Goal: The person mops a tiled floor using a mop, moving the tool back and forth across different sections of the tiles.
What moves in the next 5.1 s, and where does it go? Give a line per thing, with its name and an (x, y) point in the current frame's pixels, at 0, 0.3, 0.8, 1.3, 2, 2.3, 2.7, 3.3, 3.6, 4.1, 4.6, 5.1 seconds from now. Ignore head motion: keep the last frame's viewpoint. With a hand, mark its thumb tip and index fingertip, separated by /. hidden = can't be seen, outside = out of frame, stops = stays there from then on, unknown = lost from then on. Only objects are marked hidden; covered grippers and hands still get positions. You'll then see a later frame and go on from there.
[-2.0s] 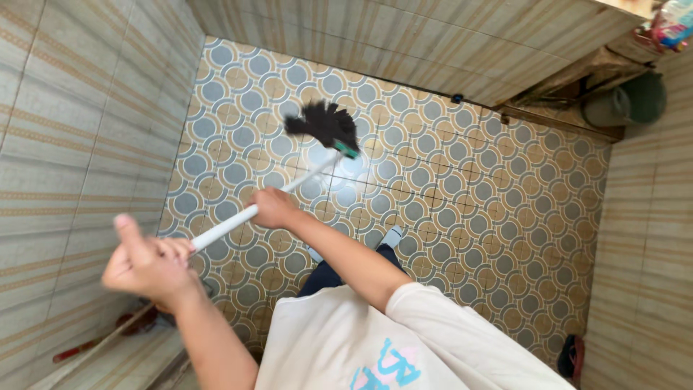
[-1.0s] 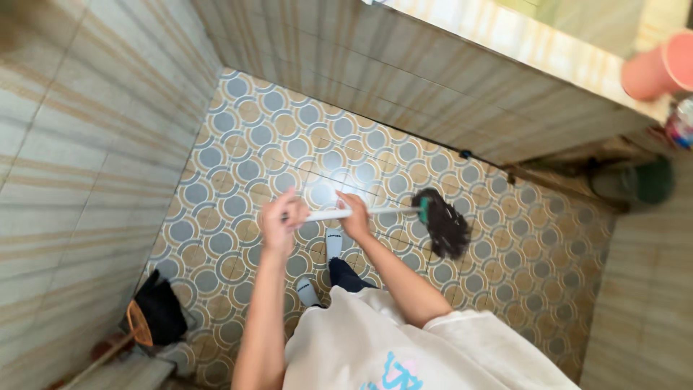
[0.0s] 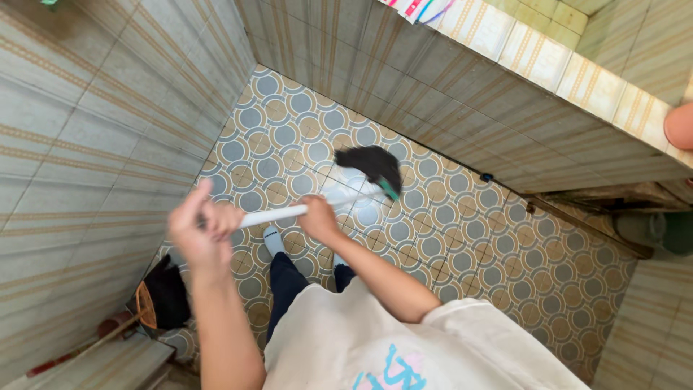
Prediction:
string mop with white handle: (334, 203) (405, 230) (288, 187) (205, 199) (409, 230) (428, 250) (343, 209) (170, 223) (223, 221) (384, 247) (349, 246) (156, 236)
left hand: (197, 187)/(199, 232) (327, 183)/(313, 215) (199, 236)/(208, 274) (55, 307)/(94, 342) (333, 198)/(319, 226) (371, 223)/(355, 249) (252, 223)/(250, 261) outside/(26, 382) outside (309, 220)/(296, 251) (259, 237)/(251, 276) (4, 340)/(44, 388)
right hand: (295, 210)/(299, 211) (365, 216)/(372, 217) (283, 186)/(274, 176) (189, 225)/(207, 221) (371, 224)/(374, 224) (392, 239)/(400, 241) (322, 208)/(323, 210) (155, 249)/(167, 248) (195, 243)/(199, 238) (350, 245)/(356, 248) (327, 241)/(328, 242) (144, 252)/(161, 255)

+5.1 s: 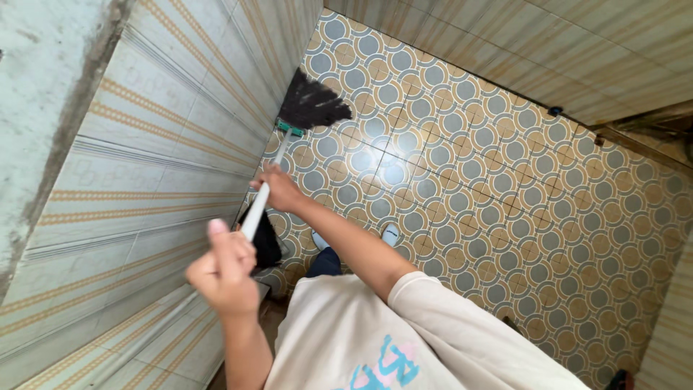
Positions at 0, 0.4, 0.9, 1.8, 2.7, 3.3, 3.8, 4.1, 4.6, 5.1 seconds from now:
string mop with white handle: (276, 163) (309, 171) (456, 210) (292, 189) (456, 180) (477, 195) (364, 121) (341, 134) (445, 196) (424, 161)
left hand: (215, 228)/(243, 270) (136, 211)/(168, 270) (391, 172)/(378, 201) (237, 258)/(254, 312) (385, 119)/(370, 149) (430, 154)/(411, 181) (314, 159)/(304, 200) (202, 136)/(218, 188) (395, 106)/(378, 140) (365, 88)/(352, 137)
right hand: (250, 185)/(262, 189) (271, 198)/(270, 190) (415, 208)/(418, 204) (253, 204)/(265, 210) (405, 180)/(404, 172) (435, 182)/(437, 187) (325, 131)/(331, 142) (299, 146)/(307, 151) (396, 186)/(399, 187) (379, 149)/(377, 158)

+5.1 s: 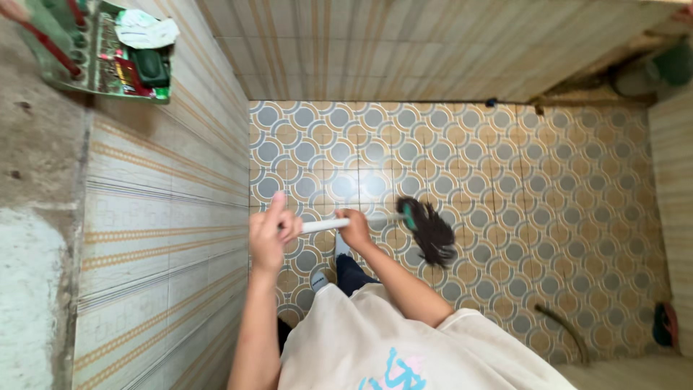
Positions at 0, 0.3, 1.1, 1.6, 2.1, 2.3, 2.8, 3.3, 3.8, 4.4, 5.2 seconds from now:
string mop with white handle: (369, 220) (279, 175) (396, 229) (405, 234) (315, 169) (321, 199) (388, 350) (378, 253) (331, 182) (431, 302) (415, 211)
left hand: (274, 195)/(277, 239) (196, 234)/(217, 271) (318, 145)/(301, 177) (353, 150)/(326, 183) (112, 94)/(115, 144) (124, 93)/(114, 117) (398, 289)/(367, 299) (358, 212)/(307, 247) (149, 94)/(143, 154) (413, 245)/(391, 257) (374, 180)/(351, 214)
right hand: (336, 213)/(339, 221) (261, 189)/(274, 194) (349, 219)/(349, 213) (359, 213)/(364, 207) (253, 144)/(254, 146) (271, 176)/(269, 165) (355, 302)/(355, 299) (321, 207)/(324, 201) (271, 161)/(266, 156) (392, 271)/(392, 269) (363, 185)/(361, 192)

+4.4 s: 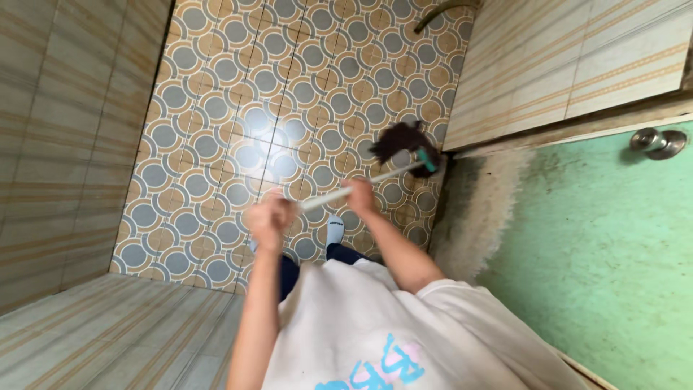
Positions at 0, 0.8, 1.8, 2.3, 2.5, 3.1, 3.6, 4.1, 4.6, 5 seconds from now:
string mop with white handle: (376, 180) (240, 169) (347, 143) (406, 131) (370, 129) (190, 220) (291, 159) (444, 115) (343, 126) (210, 219)
left hand: (272, 193)/(275, 222) (67, 274)/(107, 313) (222, 178)/(242, 201) (326, 150)/(330, 185) (276, 162)/(285, 195) outside (148, 270)/(178, 296) (383, 142)/(382, 172) (252, 192)/(268, 221) (135, 370)/(172, 383)
right hand: (343, 189)/(342, 188) (219, 189)/(228, 194) (317, 163)/(321, 160) (373, 145)/(380, 147) (341, 142)/(342, 143) (188, 262)/(196, 258) (275, 195)/(272, 191) (416, 129)/(417, 128) (324, 147)/(324, 148) (215, 246)/(225, 243)

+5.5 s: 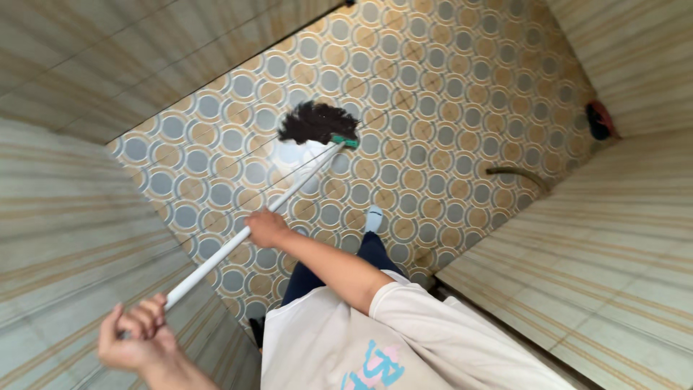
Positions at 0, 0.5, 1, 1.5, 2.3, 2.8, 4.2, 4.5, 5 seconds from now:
string mop with white handle: (277, 205) (450, 158) (379, 175) (251, 240) (414, 150) (464, 158) (387, 165) (472, 157) (375, 170)
left hand: (112, 313)/(132, 343) (394, 172)/(390, 193) (285, 194)/(289, 218) (86, 361)/(120, 389) (323, 172)/(332, 187) (396, 164)/(398, 189) (287, 197)/(301, 219) (414, 164)/(411, 190) (285, 205)/(293, 234)
right hand: (251, 236)/(250, 228) (418, 178)/(420, 164) (341, 188)/(342, 186) (216, 279)/(220, 278) (378, 167)/(377, 164) (421, 164)/(424, 163) (354, 186)/(349, 182) (434, 165)/(434, 163) (340, 184)/(341, 185)

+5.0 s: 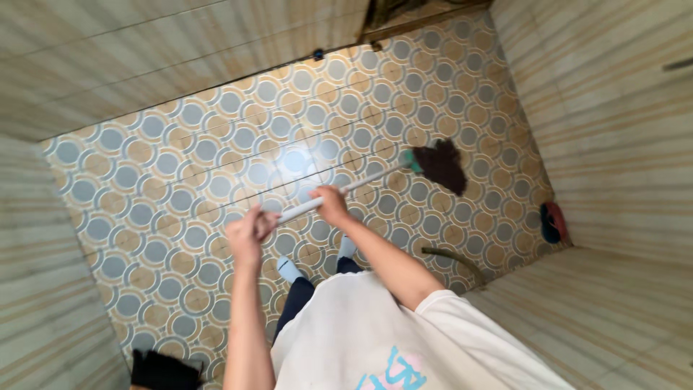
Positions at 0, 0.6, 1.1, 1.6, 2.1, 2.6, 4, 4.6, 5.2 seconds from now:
string mop with white handle: (349, 188) (178, 303) (249, 229) (417, 158) (337, 177) (187, 319) (349, 185) (183, 342) (252, 261)
left hand: (254, 207)/(257, 237) outside (120, 348)/(145, 364) (362, 166)/(364, 193) (268, 213)/(275, 240) outside (277, 218)/(288, 244) outside (149, 365)/(188, 373)
right hand: (313, 198)/(314, 199) (169, 359)/(174, 354) (233, 266)/(233, 265) (384, 170)/(390, 170) (317, 189)/(309, 188) (194, 350)/(202, 340) (322, 193)/(327, 193) (205, 354)/(213, 343) (250, 278)/(252, 275)

